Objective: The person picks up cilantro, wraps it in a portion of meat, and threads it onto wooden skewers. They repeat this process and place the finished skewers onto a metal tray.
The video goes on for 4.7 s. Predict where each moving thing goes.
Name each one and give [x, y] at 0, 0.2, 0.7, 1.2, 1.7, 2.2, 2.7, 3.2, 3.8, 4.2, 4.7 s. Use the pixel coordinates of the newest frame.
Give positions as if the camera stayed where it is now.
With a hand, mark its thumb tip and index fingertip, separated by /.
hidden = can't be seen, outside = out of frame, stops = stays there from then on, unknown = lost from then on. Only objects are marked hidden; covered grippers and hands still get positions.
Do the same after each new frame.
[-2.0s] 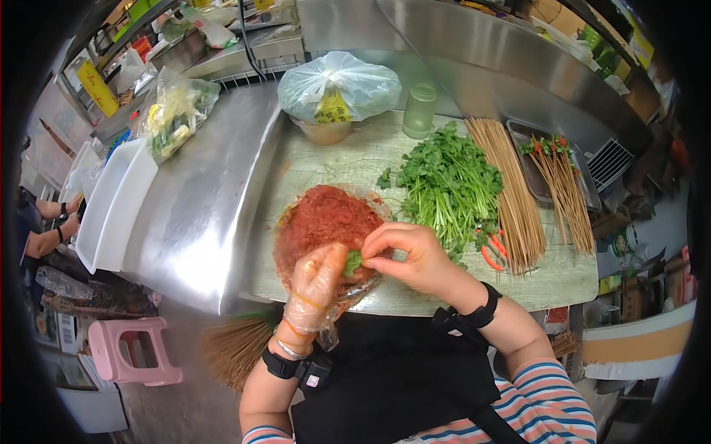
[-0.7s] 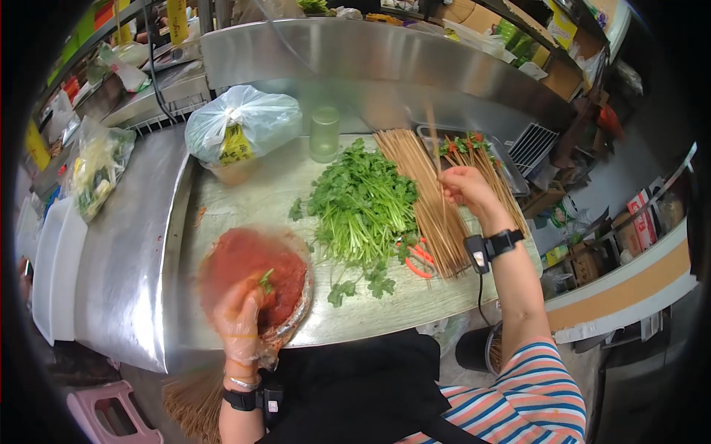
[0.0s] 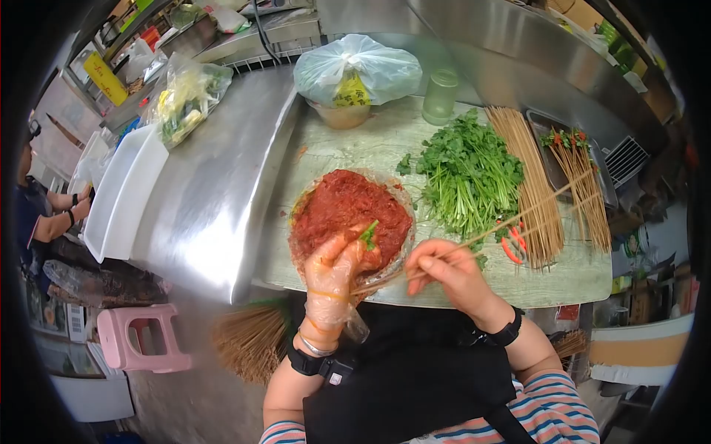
meat-wrapped cilantro roll: [366, 236] [371, 245] [371, 245] [369, 248] [347, 231] [345, 229] [352, 228] [343, 221] [297, 208] [561, 138] [561, 138]
pair of wooden skewers: [505, 223] [500, 227] [487, 219] [501, 213] [465, 267] [485, 311] [501, 334] [463, 335] [431, 250] [583, 190] [583, 190]
left hand: [358, 246]/[363, 229] [362, 255]/[370, 238] [371, 260]/[376, 237] [366, 250]/[377, 240] [339, 239]/[344, 221] [335, 239]/[344, 222] [346, 242]/[346, 222] [339, 233]/[340, 216] [306, 214]/[303, 194] [327, 222]/[316, 194] [330, 222]/[317, 197]
right hand: [423, 260]/[410, 265] [462, 221]/[440, 231] [465, 210]/[447, 224] [459, 206]/[440, 223] [449, 251]/[432, 257] [415, 276]/[407, 271] [397, 270]/[395, 261] [382, 269]/[380, 259] [462, 251]/[450, 250] [607, 176]/[601, 167] [540, 165]/[535, 162]

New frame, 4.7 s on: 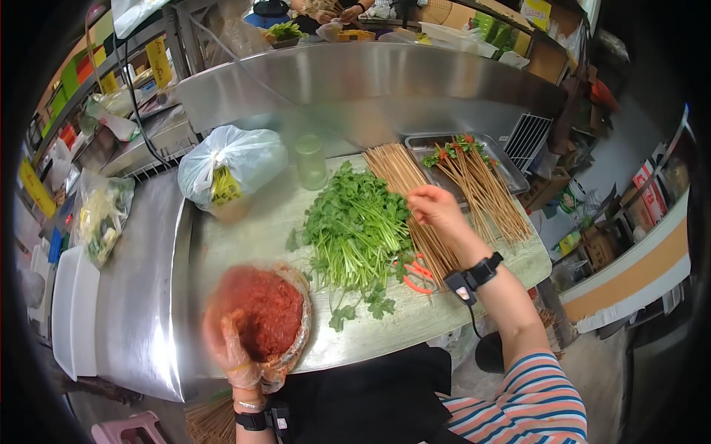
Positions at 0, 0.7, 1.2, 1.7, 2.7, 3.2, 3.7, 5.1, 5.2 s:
cilantro sprig: hidden [378, 205] [379, 205] [385, 200] [294, 317] [308, 335] [285, 343] [284, 346] [290, 345]
left hand: [226, 320]/[213, 301] [229, 322]/[220, 305] [230, 321]/[223, 305] [232, 322]/[224, 305] [287, 329]/[280, 312] [304, 347]/[311, 343] [276, 337]/[282, 326] [266, 345]/[261, 324] [274, 348]/[266, 328]
right hand: [412, 198]/[408, 196] [375, 204]/[381, 205] [379, 211]/[386, 210] [385, 205]/[390, 203] [306, 322]/[306, 313] [298, 329]/[296, 323] [297, 339]/[294, 331] [297, 351]/[291, 346] [296, 347]/[291, 345]

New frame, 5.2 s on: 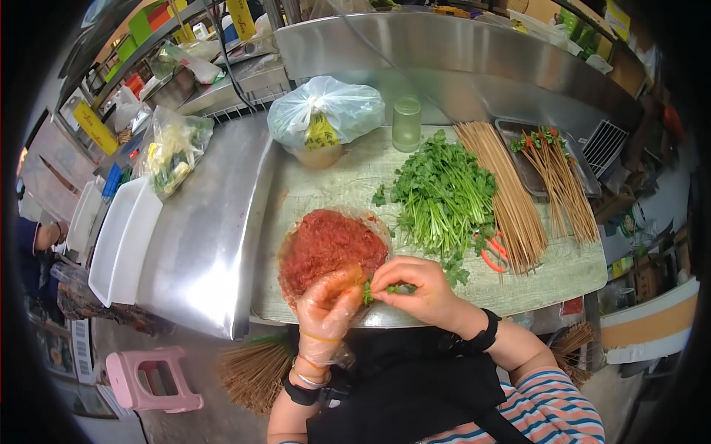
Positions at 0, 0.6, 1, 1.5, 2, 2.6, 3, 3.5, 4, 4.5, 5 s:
cilantro sprig: [374, 292] [377, 301] [417, 288] [418, 290] [419, 291] [362, 288] [369, 278] [368, 267] [365, 266] [329, 252] [344, 253]
small portion of red meat: hidden hidden [290, 270] [281, 263] [301, 269] [344, 294] [356, 282] [357, 275] [355, 274] [324, 263] [337, 263]
pair of wooden skewers: hidden hidden hidden hidden hidden hidden hidden hidden [514, 182] [436, 230] [455, 266]
left hand: [356, 294]/[352, 272] [352, 303]/[352, 295] [293, 276]/[292, 268] [280, 260]/[286, 259] [302, 264]/[305, 266] [341, 282]/[356, 283] [357, 286]/[360, 275] [354, 277]/[355, 264] [353, 275]/[353, 263] [319, 268]/[317, 254] [331, 266]/[333, 253]
right hand: [381, 295]/[378, 292] [384, 305]/[383, 299] [420, 293]/[422, 289] [422, 293]/[425, 289] [422, 293]/[423, 289] [371, 289]/[371, 284] [379, 276]/[376, 266] [512, 200]/[519, 197] [514, 195]/[522, 195] [423, 242]/[422, 235] [386, 284]/[376, 288]

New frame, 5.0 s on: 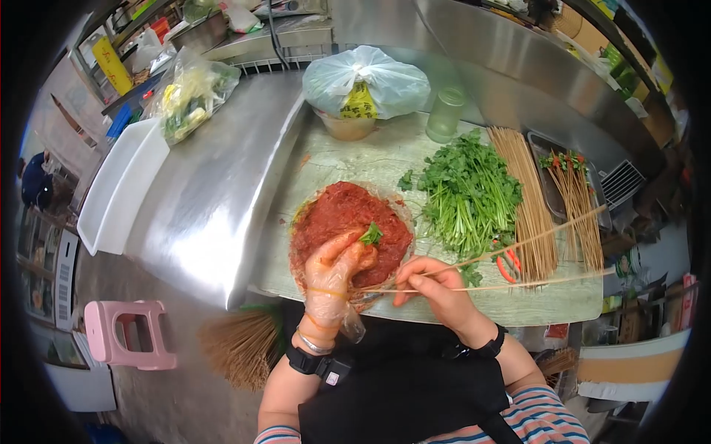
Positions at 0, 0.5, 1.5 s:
cilantro sprig: [371, 234] [391, 244] [365, 234]
small portion of red meat: [362, 244] [379, 251] [357, 244]
pair of wooden skewers: [489, 270] [496, 216] [499, 231]
left hand: [356, 246]/[358, 232] [372, 259]/[375, 241] [344, 249]/[350, 235]
right hand: [415, 276]/[403, 279] [449, 211]/[436, 222] [460, 214]/[445, 225]

